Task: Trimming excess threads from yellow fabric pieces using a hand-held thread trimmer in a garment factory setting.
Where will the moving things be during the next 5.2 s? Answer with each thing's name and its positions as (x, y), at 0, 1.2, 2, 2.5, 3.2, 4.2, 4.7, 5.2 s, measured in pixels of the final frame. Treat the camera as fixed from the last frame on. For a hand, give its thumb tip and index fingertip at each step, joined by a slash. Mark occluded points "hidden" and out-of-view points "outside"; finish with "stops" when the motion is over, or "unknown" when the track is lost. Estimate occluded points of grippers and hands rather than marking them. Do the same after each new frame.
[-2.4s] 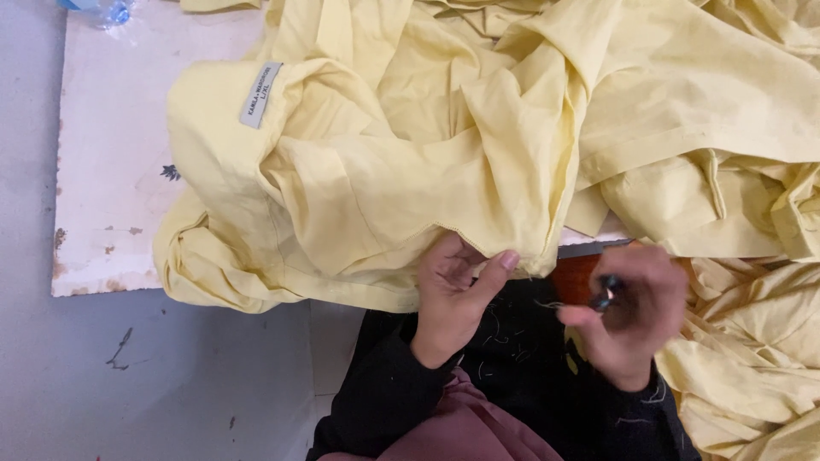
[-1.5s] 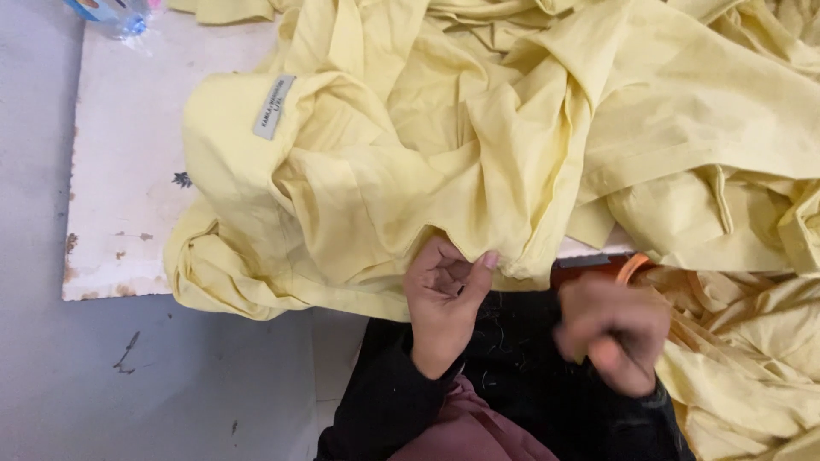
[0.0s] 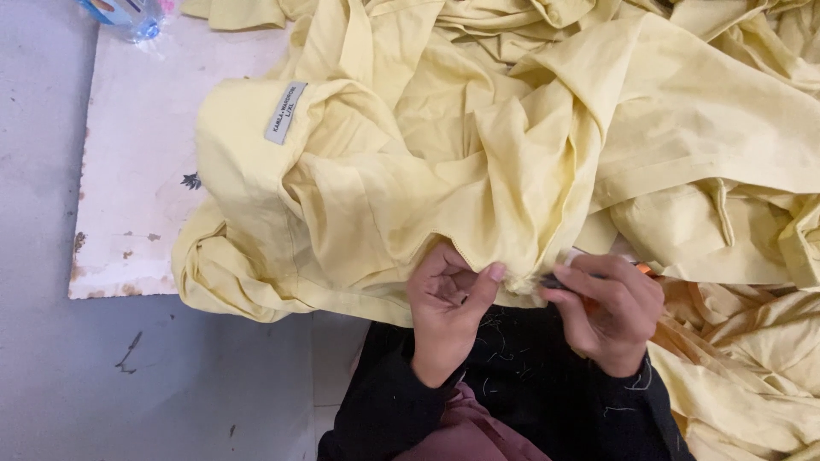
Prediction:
yellow garment with grey label: (423, 188) (427, 190) (422, 190) (424, 186) (426, 188) (461, 192) stops
black and teal thread snips: (566, 283) (563, 286) (563, 309) (595, 294) (589, 308) (672, 323) (635, 303) (686, 267)
left hand: (496, 268)/(480, 271) (517, 274)/(496, 291) (517, 267)/(495, 280) (517, 262)/(494, 278) (532, 272)/(498, 264) (599, 228)/(553, 264) (586, 223)/(575, 254) (602, 232)/(593, 261)
right hand: (541, 282)/(553, 268) (535, 291)/(552, 271) (511, 299)/(568, 273) (569, 296)/(592, 272) (524, 317)/(610, 279) (632, 296)/(638, 281) (591, 271)/(593, 249) (628, 246)/(621, 267)

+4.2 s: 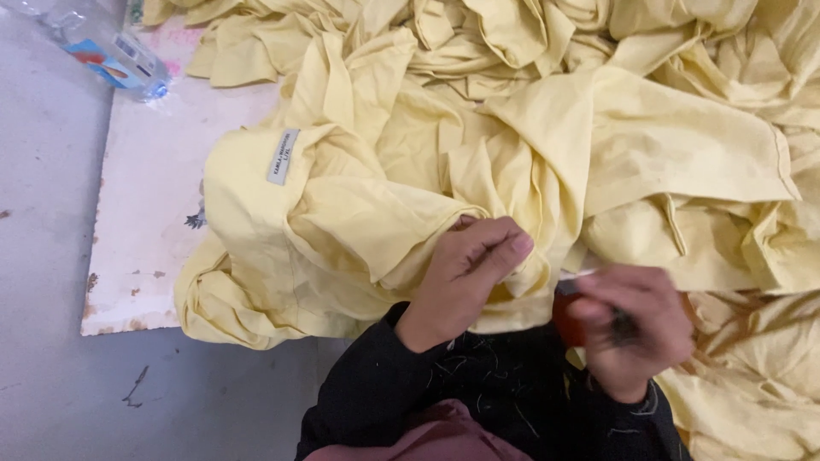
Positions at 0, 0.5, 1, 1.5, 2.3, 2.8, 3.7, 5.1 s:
black and teal thread snips: (618, 323) (586, 307) (623, 271) (576, 289) (579, 283) (591, 283) (569, 282) (593, 281)
left hand: (532, 239)/(501, 274) (529, 236)/(525, 265) (543, 244)/(541, 270) (527, 242)/(530, 267) (538, 249)/(539, 269) (538, 243)/(536, 271) (541, 250)/(540, 276) (544, 258)/(538, 285)
right hand: (580, 300)/(588, 287) (545, 280)/(547, 261) (572, 255)/(570, 275) (548, 290)/(571, 265) (559, 275)/(569, 268) (560, 256)/(558, 264) (560, 288)/(579, 270) (595, 293)/(591, 266)

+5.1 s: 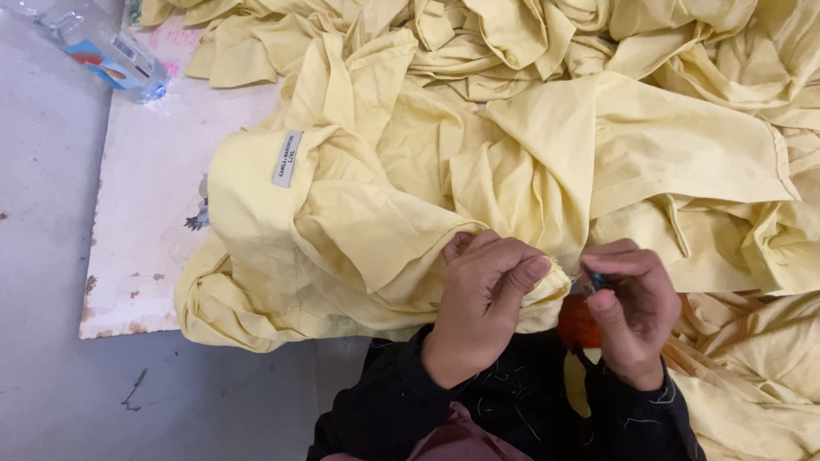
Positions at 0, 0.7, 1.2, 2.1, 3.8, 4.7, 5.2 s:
yellow garment with grey label: (420, 218) (418, 222) (426, 244) (408, 232) (460, 248) outside (443, 218)
black and teal thread snips: (594, 282) (601, 291) (688, 286) (507, 249) hidden hidden (654, 120)
left hand: (547, 260)/(540, 287) (546, 262)/(546, 283) (444, 329)/(456, 339) (410, 319)/(408, 304) (276, 241)/(227, 194) unknown
right hand: (597, 293)/(593, 267) (605, 296)/(608, 277) (655, 232)/(682, 245) (503, 243)/(474, 227) (652, 218)/(643, 145) unknown

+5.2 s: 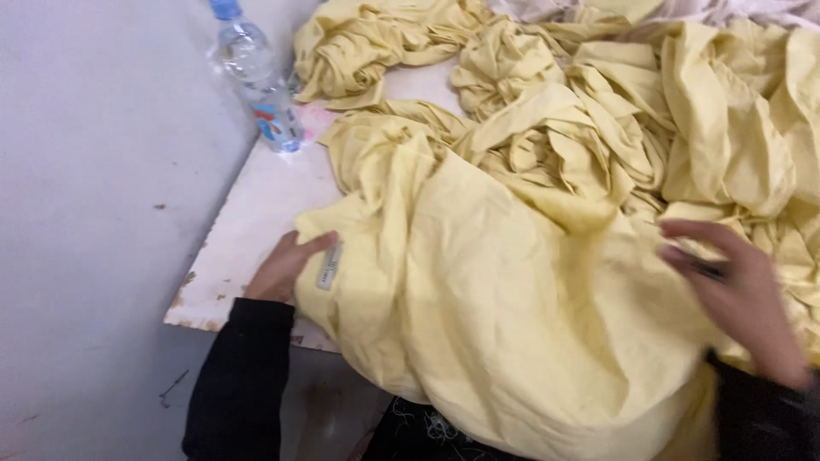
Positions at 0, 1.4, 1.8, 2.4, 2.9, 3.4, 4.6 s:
yellow garment with grey label: (512, 301) (592, 181) (523, 283) (513, 282) (483, 271) (477, 275) (532, 277)
black and teal thread snips: (705, 268) hidden hidden (599, 328) (576, 345) (453, 348) (515, 389)
left hand: (339, 230)/(327, 231) outside (367, 231)/(335, 193) (444, 359)/(428, 320) (416, 345)/(418, 359) (414, 339)/(414, 349) (440, 163)/(409, 124)

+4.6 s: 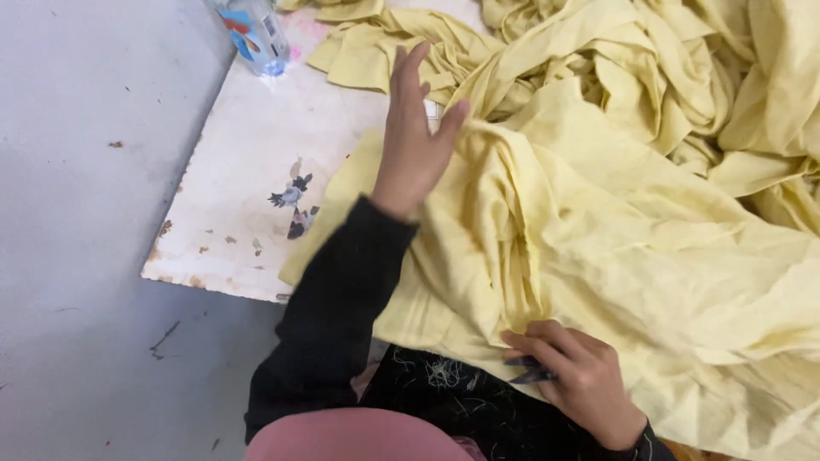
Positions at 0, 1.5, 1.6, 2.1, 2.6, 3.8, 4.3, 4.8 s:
yellow garment with grey label: (570, 250) (553, 244) (563, 248) (558, 247) (583, 255) (572, 247) stops
black and teal thread snips: (536, 370) (650, 319) (654, 343) (686, 325) (660, 369) (628, 343) (639, 354) (624, 356)
left hand: (464, 99)/(425, 43) (366, 305)/(360, 303) (408, 329)/(407, 325) (588, 298)/(581, 295) (574, 333)/(574, 328) (570, 339)/(572, 331) (572, 341)/(573, 334) (573, 346)/(573, 342)
right hand: (515, 365)/(508, 338) (633, 295)/(647, 284) (603, 314)/(626, 285) (662, 304)/(675, 279) (575, 360)/(609, 313) (605, 350)/(628, 328) (613, 353)/(628, 344) (595, 360)/(622, 344)

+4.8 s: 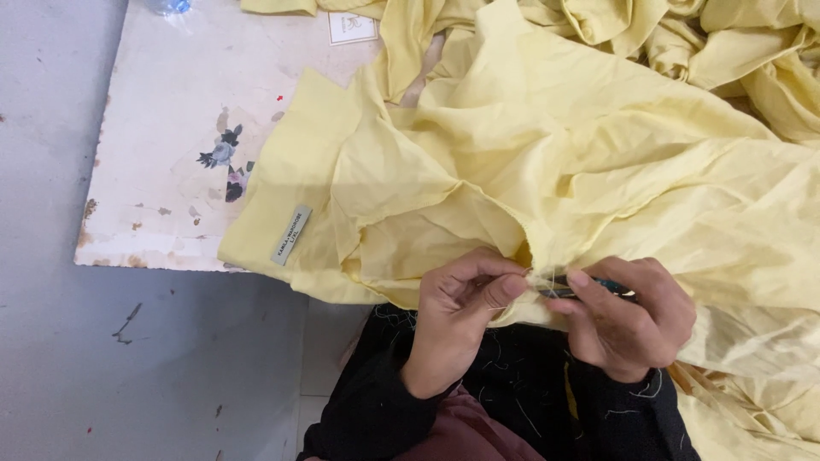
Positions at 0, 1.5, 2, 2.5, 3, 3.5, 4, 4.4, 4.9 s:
yellow garment with grey label: (528, 177) (534, 181) (534, 181) (536, 184) (509, 173) (509, 186) (514, 192) (537, 197) (535, 209)
black and teal thread snips: (580, 286) (638, 340) (664, 325) (580, 307) (613, 307) (694, 240) (680, 292) (788, 326) outside
left hand: (522, 283)/(523, 279) (551, 295)/(547, 281) (544, 286)/(539, 286) (528, 302)/(532, 314) (533, 458)/(526, 423) (355, 273)/(354, 271) (231, 194)/(171, 191) (444, 227)/(395, 212) (288, 215)/(276, 192)
right hand: (551, 294)/(578, 273) (608, 320)/(618, 319) (625, 303)/(667, 292) (554, 306)/(573, 300) (536, 305)/(604, 259) (679, 213)/(691, 212) (649, 251)/(669, 231) (770, 269)/(789, 259) (815, 286)/outside

